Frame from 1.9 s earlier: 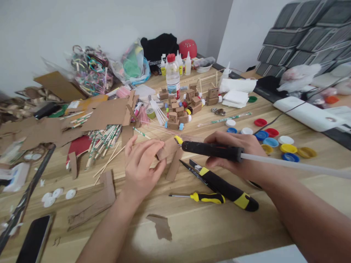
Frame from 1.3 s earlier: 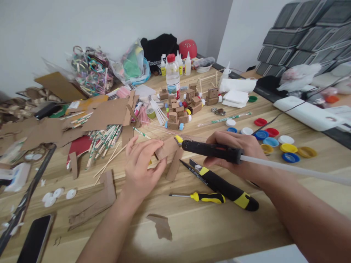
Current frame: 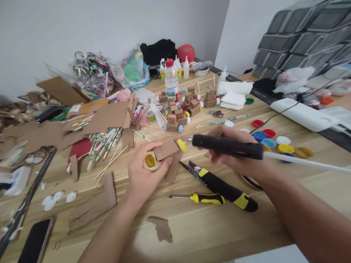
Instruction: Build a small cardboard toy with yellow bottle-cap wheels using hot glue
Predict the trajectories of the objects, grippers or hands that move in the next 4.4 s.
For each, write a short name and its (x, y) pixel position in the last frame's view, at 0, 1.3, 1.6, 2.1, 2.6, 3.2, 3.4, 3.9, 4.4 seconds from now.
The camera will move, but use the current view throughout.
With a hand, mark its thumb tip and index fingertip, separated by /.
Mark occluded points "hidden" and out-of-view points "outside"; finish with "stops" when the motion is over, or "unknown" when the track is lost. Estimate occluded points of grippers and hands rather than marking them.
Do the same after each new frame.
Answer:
cardboard toy with yellow bottle-cap wheels: (166, 150) (183, 152) (183, 153) (183, 154) (183, 155) (183, 157) stops
left hand: (163, 154)/(162, 146) (179, 156)/(177, 148) (178, 157)/(179, 149) (178, 156)/(180, 151) (179, 157)/(180, 150) (179, 158)/(182, 152) stops
right hand: (202, 159)/(206, 148) (196, 152)/(209, 136) (198, 152)/(210, 136) (198, 152)/(211, 137) (200, 155)/(212, 138) (198, 155)/(209, 139) (199, 156)/(209, 139) stops

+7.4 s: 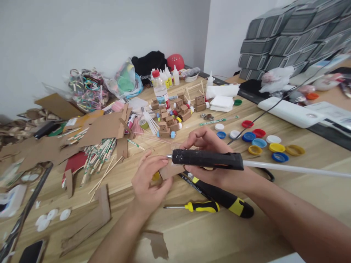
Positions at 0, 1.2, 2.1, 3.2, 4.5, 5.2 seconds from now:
black hot glue gun: (207, 159) (207, 160) (207, 160) (205, 159) (190, 151) (188, 150)
cardboard toy with yellow bottle-cap wheels: (171, 170) (170, 170) (170, 170) (170, 170) (167, 159) (165, 158)
left hand: (164, 169)/(168, 164) (165, 169)/(168, 164) (165, 169)/(169, 165) (165, 169)/(168, 164) (169, 164)/(166, 146) (170, 164)/(162, 144)
right hand: (184, 167)/(191, 148) (183, 167)/(190, 148) (182, 167)/(189, 148) (182, 167)/(190, 148) (176, 166)/(176, 136) (176, 162)/(176, 137)

